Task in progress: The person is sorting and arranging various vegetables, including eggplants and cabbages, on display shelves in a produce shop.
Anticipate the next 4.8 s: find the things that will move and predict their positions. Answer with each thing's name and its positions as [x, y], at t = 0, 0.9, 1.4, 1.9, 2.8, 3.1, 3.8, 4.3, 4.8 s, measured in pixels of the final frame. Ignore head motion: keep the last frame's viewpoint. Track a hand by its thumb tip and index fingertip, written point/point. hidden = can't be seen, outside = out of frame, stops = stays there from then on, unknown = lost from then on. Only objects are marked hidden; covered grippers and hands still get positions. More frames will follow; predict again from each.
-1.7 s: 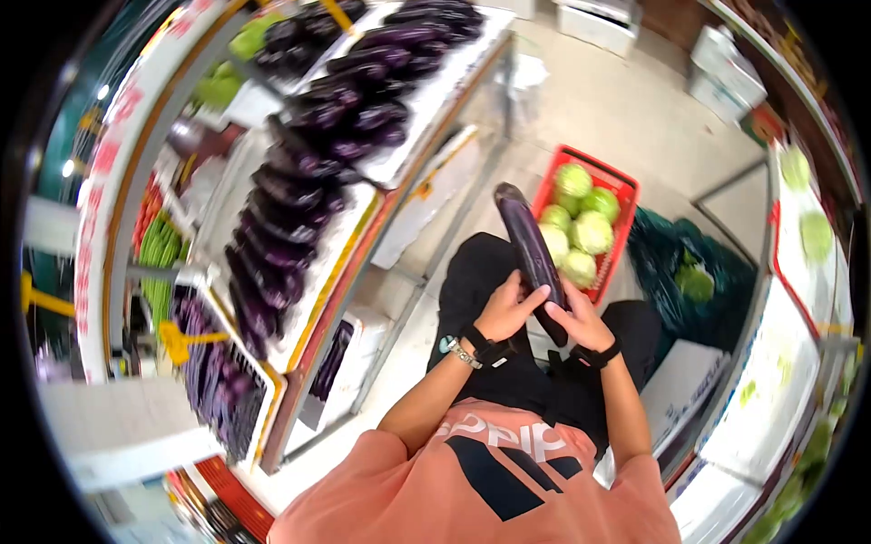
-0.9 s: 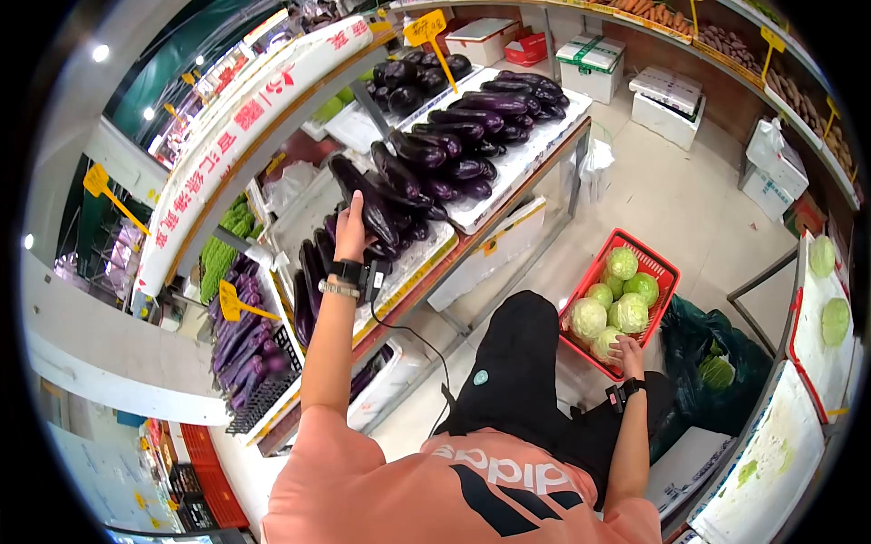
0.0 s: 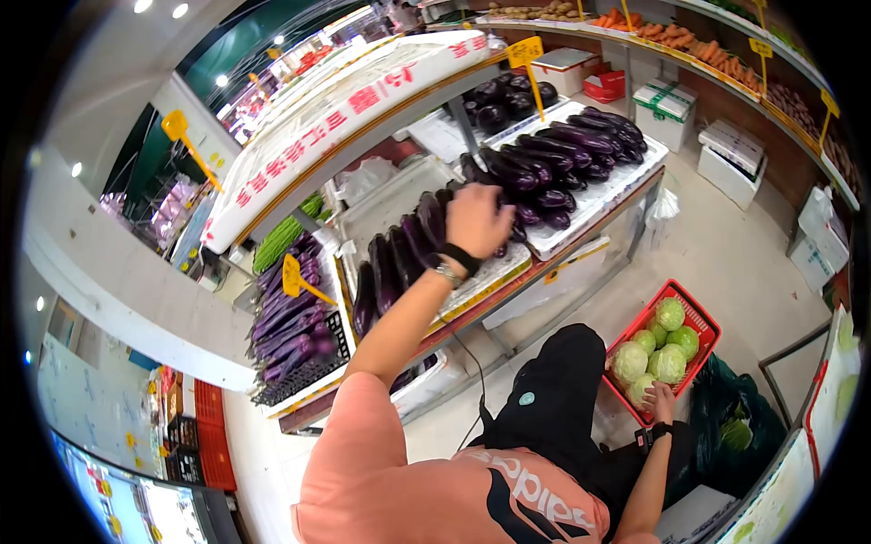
long purple eggplant: [465, 218] [481, 234] [481, 234] [481, 234] [481, 234] [481, 234] [481, 234] hidden hidden
left hand: [511, 207]/[498, 194] [640, 389]/[645, 383] [642, 398]/[647, 393] [652, 416]/[656, 411] [653, 408]/[654, 404] [655, 410]/[656, 406] [697, 382]/[696, 371] [656, 302]/[660, 307] [659, 347]/[655, 345]
right hand: [658, 383]/[654, 382] [612, 406]/[627, 378] [615, 415]/[626, 392] [578, 459]/[626, 408] [608, 418]/[612, 401] [613, 414]/[612, 413] [718, 418]/[735, 405] [673, 360]/[691, 334] [657, 364]/[681, 340]

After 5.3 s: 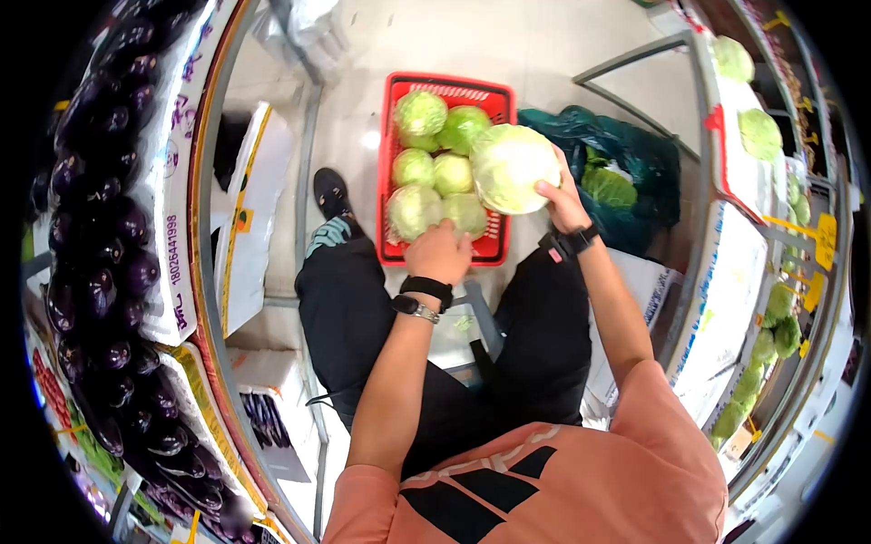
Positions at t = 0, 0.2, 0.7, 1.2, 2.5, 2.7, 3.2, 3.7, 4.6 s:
pale green cabbage: [516, 169] [650, 219] [775, 279] [743, 249] stops
large whitish cabbage: [414, 212] [414, 212] [414, 212] [414, 212] [404, 212] [405, 211] [457, 209] [715, 289] [733, 315]
left hand: [466, 236]/[450, 232] [472, 240]/[455, 236] [466, 247]/[449, 242] [469, 242]/[452, 239] [420, 224]/[411, 219] [427, 224]/[417, 217] [401, 207]/[386, 200] [432, 221]/[420, 220] [426, 229]/[411, 230]
right hand: [536, 180]/[539, 144] [700, 266]/[667, 212] [768, 280]/[797, 288] [740, 251]/[771, 246] [400, 226]/[398, 188] [402, 220]/[402, 185] [456, 228]/[475, 176] [744, 353]/[739, 296] [741, 331]/[759, 327]

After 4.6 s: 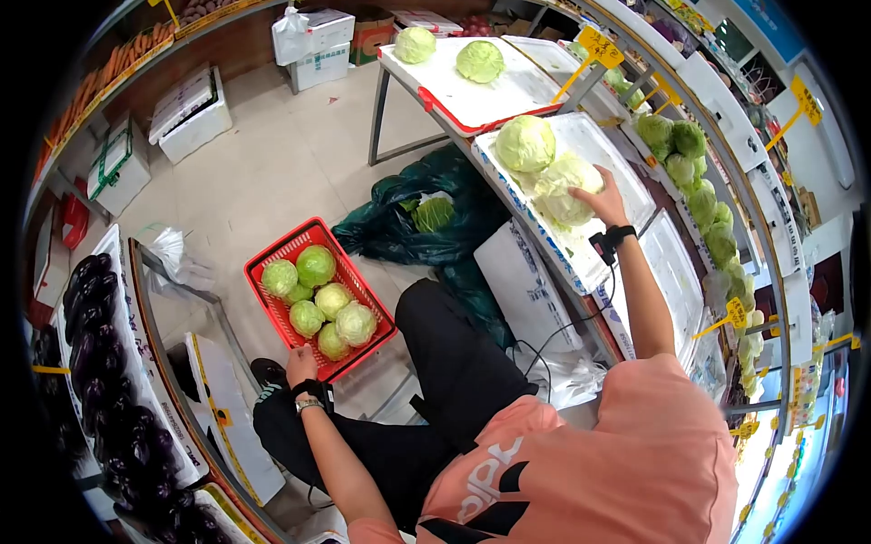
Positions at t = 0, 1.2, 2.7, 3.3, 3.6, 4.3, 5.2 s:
light green cabbage: [280, 277] [274, 278] [623, 235] [588, 239] [583, 243] [576, 242] [576, 242]
pale green cabbage: [355, 324] [355, 324] [355, 324] [355, 324] [355, 324] [348, 320] [324, 309]
left hand: [307, 342]/[305, 350] [291, 341]/[285, 345] [326, 327]/[321, 333] [327, 321]/[321, 328] [312, 324]/[309, 330] [284, 328]/[285, 329] [276, 324]/[276, 328]
right hand: [572, 191]/[596, 168] [267, 297]/[251, 265] [608, 246]/[643, 221] [576, 258]/[607, 224] [516, 253]/[536, 211] [351, 342]/[335, 309] [323, 313]/[324, 282]

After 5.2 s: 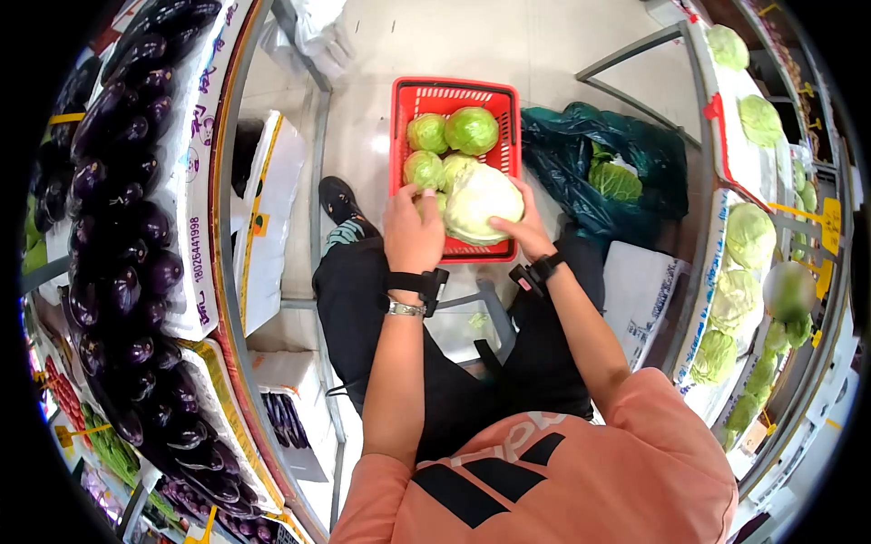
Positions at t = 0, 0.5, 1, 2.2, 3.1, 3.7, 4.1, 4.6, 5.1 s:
pale green cabbage: [482, 205] [687, 158] [753, 141] stops
small light green cabbage: [423, 170] [423, 170] [423, 170] [423, 170] [440, 163] [729, 47] [744, 86] stops
left hand: [428, 193]/[418, 193] [460, 216]/[452, 211] [464, 209]/[453, 204] [490, 215]/[473, 210] [482, 213]/[465, 203] [496, 215]/[479, 208] stops
right hand: [490, 219]/[506, 179] [732, 204]/[716, 155] [749, 134]/[775, 129] [510, 111]/[516, 68] [441, 175]/[446, 138] [724, 58]/[753, 39] [732, 85]/[757, 75] [728, 87]/[755, 85] [523, 75]/[529, 45]

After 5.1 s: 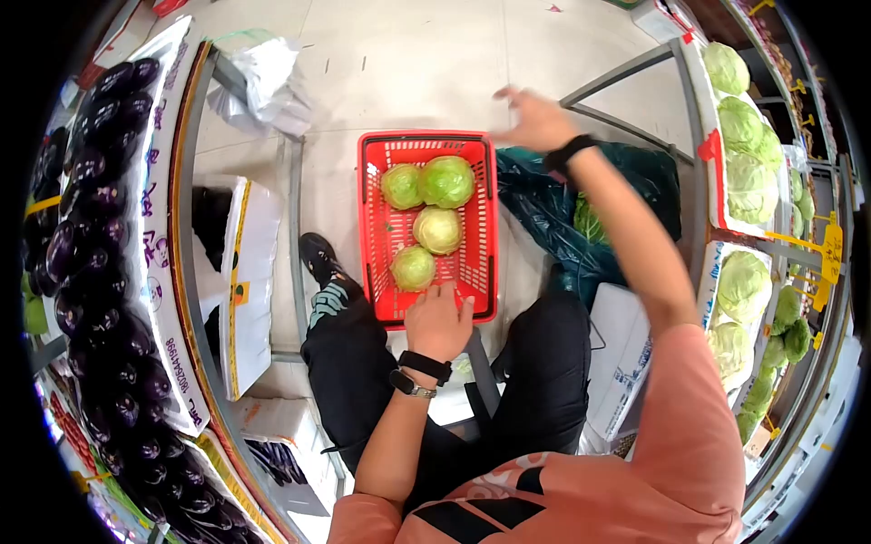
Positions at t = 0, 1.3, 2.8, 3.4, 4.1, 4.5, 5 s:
bright green cabbage: [446, 182] [757, 252] [658, 367] hidden [744, 410] [735, 406] [734, 405]
left hand: [469, 301]/[452, 290] [466, 298]/[449, 293] [652, 495]/[639, 484] [473, 332]/[471, 325] [461, 324]/[452, 320] stops
right hand: [490, 137]/[498, 97] [787, 339]/[778, 254] [685, 428]/[723, 341] unknown

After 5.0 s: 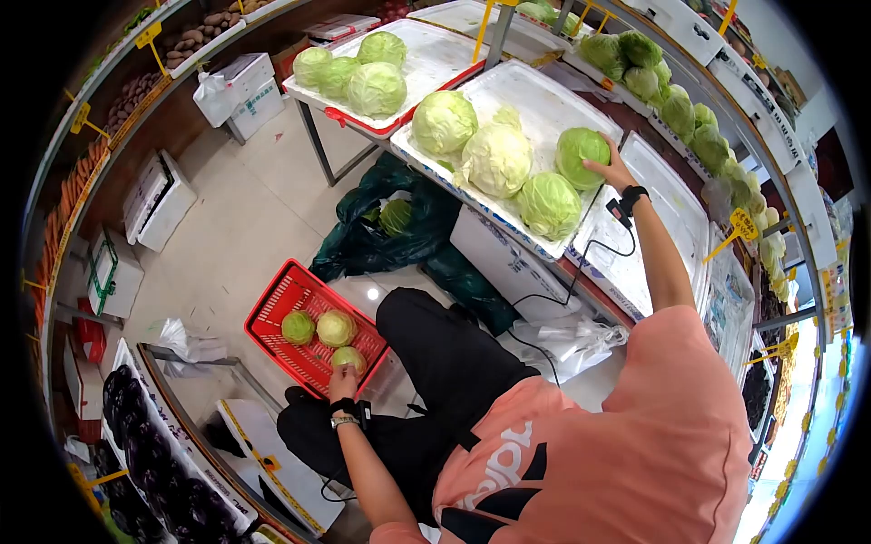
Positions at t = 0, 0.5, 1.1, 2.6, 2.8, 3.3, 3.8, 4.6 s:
bright green cabbage: [582, 156] [564, 150] [567, 163] hidden hidden [561, 163] stops
small yellowish cabbage: [336, 328] [336, 328] [336, 328] [329, 332] [329, 331] [310, 328] [324, 197] [530, 109]
left hand: [349, 364]/[352, 367] [353, 364]/[355, 367] [355, 361]/[355, 363] [311, 385]/[305, 380] [312, 385]/[308, 380] [318, 378]/[313, 376] [338, 371]/[336, 373] [346, 369]/[345, 373]
right hand: [584, 161]/[596, 132] [574, 175]/[560, 128] [579, 173]/[572, 132] [330, 351]/[311, 322] [331, 348]/[310, 323] [304, 338]/[292, 307] [326, 212]/[329, 148] [525, 117]/[528, 75]

